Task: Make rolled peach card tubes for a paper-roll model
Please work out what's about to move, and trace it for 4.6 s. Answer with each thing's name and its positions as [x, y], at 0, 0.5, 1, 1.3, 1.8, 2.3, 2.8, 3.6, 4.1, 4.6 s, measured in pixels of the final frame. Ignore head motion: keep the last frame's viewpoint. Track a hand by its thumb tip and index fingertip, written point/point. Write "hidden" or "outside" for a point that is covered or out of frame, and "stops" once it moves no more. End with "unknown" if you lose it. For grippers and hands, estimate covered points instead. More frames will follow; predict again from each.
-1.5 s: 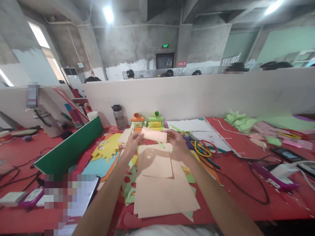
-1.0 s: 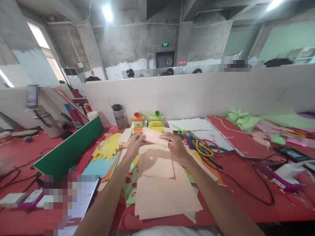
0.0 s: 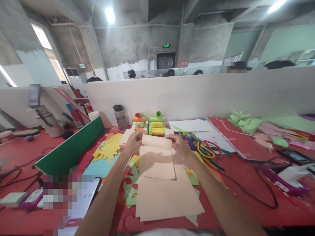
peach card tube: [157, 142] [160, 141] [164, 140] [163, 141] [162, 142] [161, 144] [162, 143] [164, 141] stops
left hand: [146, 142]/[147, 134] [148, 140]/[145, 148] [147, 136]/[147, 143] [150, 139]/[150, 141] [151, 139]/[148, 141] [150, 139]/[150, 142] [151, 141]/[149, 144] [150, 139]/[150, 142] [147, 135]/[150, 138] [152, 139]/[149, 144]
right hand: [166, 144]/[161, 141] [169, 146]/[165, 141] [169, 141]/[168, 139] [169, 145]/[168, 143] [169, 145]/[168, 144] [169, 147]/[166, 147] [171, 146]/[166, 145] [171, 144]/[169, 142] [172, 142]/[170, 141] [171, 145]/[169, 143]

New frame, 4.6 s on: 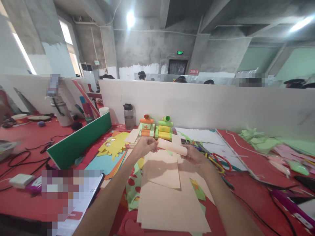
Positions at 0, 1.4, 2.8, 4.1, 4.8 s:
peach card tube: [172, 147] [174, 145] [172, 185] [165, 137] [166, 139]
left hand: [161, 142]/[157, 147] [155, 141]/[160, 139] [161, 165]/[160, 164] [154, 138]/[151, 139] [157, 139]/[154, 141]
right hand: [179, 151]/[177, 150] [180, 148]/[179, 148] [166, 157]/[160, 156] [176, 142]/[177, 138] [178, 141]/[178, 145]

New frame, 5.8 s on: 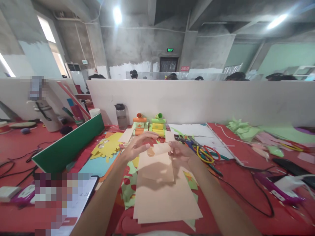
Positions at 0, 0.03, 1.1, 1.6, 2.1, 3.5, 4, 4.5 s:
peach card tube: [158, 149] [158, 149] [166, 132] [161, 134] [154, 133] [165, 147] [166, 143] [167, 141]
left hand: [151, 145]/[157, 139] [151, 146]/[157, 139] [151, 136]/[152, 136] [166, 143]/[167, 141] [157, 144]/[159, 141] [153, 145]/[152, 150] [153, 140]/[152, 147] [152, 139]/[152, 145]
right hand: [168, 144]/[168, 144] [168, 144]/[169, 144] [172, 135]/[174, 139] [162, 141]/[160, 142] [156, 147]/[153, 145] [173, 148]/[169, 145] [175, 144]/[172, 141] [176, 143]/[173, 140]

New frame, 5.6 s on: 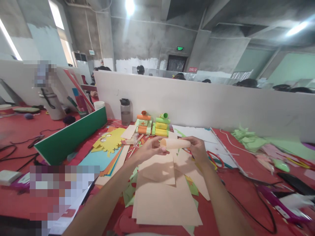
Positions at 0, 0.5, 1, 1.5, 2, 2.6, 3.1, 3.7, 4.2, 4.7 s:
peach card tube: [175, 144] [170, 146] [166, 145] [163, 143] [164, 145] [163, 144] [169, 144] [171, 143] [168, 144] [167, 143]
left hand: [167, 148]/[169, 140] [162, 150]/[160, 152] [158, 148]/[160, 145] [157, 148]/[157, 145] [155, 149]/[157, 148] [155, 147]/[157, 146] [159, 143]/[161, 143] [160, 143]/[159, 145] [160, 144]/[160, 141] [157, 143]/[158, 137]
right hand: [184, 144]/[181, 140] [181, 145]/[178, 141] [179, 142]/[177, 141] [188, 138]/[180, 135] [183, 142]/[179, 143] [182, 142]/[178, 142] stops

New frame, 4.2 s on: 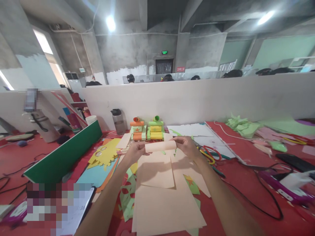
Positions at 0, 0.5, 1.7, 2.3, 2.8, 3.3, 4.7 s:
peach card tube: [160, 146] [160, 146] [159, 143] [147, 136] [151, 143] stops
blue hot glue gun: hidden hidden hidden [188, 144] [187, 142] [187, 141] [182, 126]
left hand: [152, 148]/[153, 145] [150, 148]/[150, 141] [147, 148]/[146, 147] [138, 144]/[138, 141] [141, 147]/[142, 144] stops
right hand: [172, 142]/[168, 141] [171, 143]/[169, 141] [171, 142]/[169, 135] [196, 129]/[196, 128] [188, 149]/[189, 144] [189, 144]/[191, 140] [183, 133]/[188, 133]

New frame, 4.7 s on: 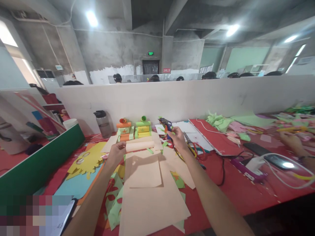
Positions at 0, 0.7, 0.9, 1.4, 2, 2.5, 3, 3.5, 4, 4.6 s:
peach card tube: [140, 145] [141, 146] [142, 147] [142, 147] [142, 147] [143, 147] [143, 147] [144, 147] [146, 152] [145, 152]
blue hot glue gun: [166, 125] [179, 124] [177, 126] [173, 130] [177, 129] [180, 127] [181, 128] [166, 132] [156, 145] [153, 147]
left hand: [129, 149]/[131, 146] [129, 150]/[131, 148] [129, 151]/[131, 148] [129, 151]/[130, 150] [131, 151]/[131, 149] [131, 150]/[132, 149] [131, 150]/[132, 149] [130, 151]/[132, 151] [136, 154]/[137, 153] [135, 152]/[135, 153]
right hand: [168, 131]/[173, 131] [175, 128]/[174, 131] [174, 129]/[174, 133] [170, 132]/[169, 132] [174, 131]/[174, 125] [176, 129]/[174, 133] [176, 128]/[175, 132] [165, 134]/[162, 138] [154, 148]/[154, 147] [150, 151]/[154, 150]

